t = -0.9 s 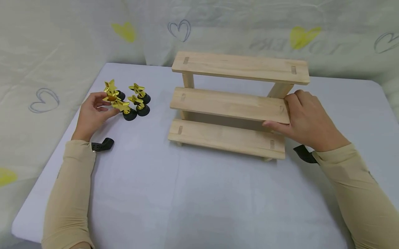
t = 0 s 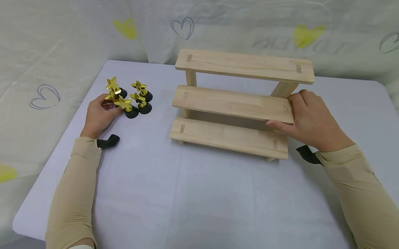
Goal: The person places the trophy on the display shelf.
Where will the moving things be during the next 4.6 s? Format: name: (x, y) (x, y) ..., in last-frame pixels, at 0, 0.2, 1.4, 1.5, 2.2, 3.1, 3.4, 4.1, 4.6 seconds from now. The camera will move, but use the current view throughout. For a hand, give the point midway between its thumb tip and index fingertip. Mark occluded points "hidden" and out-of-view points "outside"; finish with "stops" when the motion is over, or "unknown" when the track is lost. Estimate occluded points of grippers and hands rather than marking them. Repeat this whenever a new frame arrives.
gold star trophy with black base: (116, 99) (116, 98) (112, 95) (111, 94) (108, 92) (97, 85) (98, 83) (118, 85) (146, 89)
left hand: (125, 102) (124, 102) (119, 98) (119, 98) (116, 96) (106, 88) (107, 84) (127, 87) (154, 93)

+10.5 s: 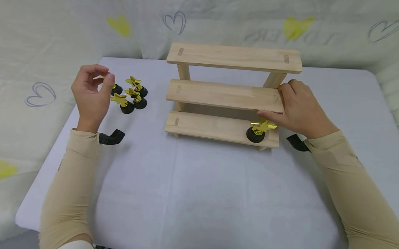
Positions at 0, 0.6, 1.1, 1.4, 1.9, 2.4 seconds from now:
left hand: (115, 71) (100, 75) (111, 81) (114, 84) (117, 86) (117, 88)

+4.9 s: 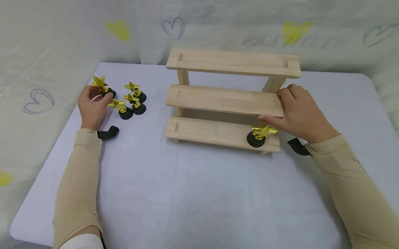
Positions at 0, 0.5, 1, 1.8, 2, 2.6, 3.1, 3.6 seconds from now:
gold star trophy with black base: (104, 88) (97, 86) (88, 82) (90, 77) (91, 77) (100, 74) (112, 75) (128, 82)
left hand: (111, 89) (105, 88) (97, 84) (97, 79) (99, 78) (107, 75) (120, 78) (135, 85)

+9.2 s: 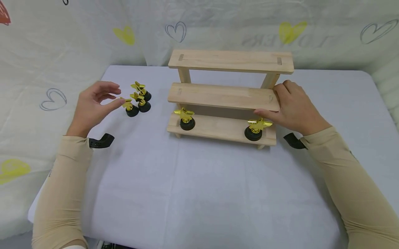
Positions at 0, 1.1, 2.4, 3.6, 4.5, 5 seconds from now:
gold star trophy with black base: (129, 107) (129, 107) (128, 106) (119, 100) (123, 88) (138, 79)
left hand: (126, 94) (133, 104) (134, 108) (127, 102) (132, 91) (147, 82)

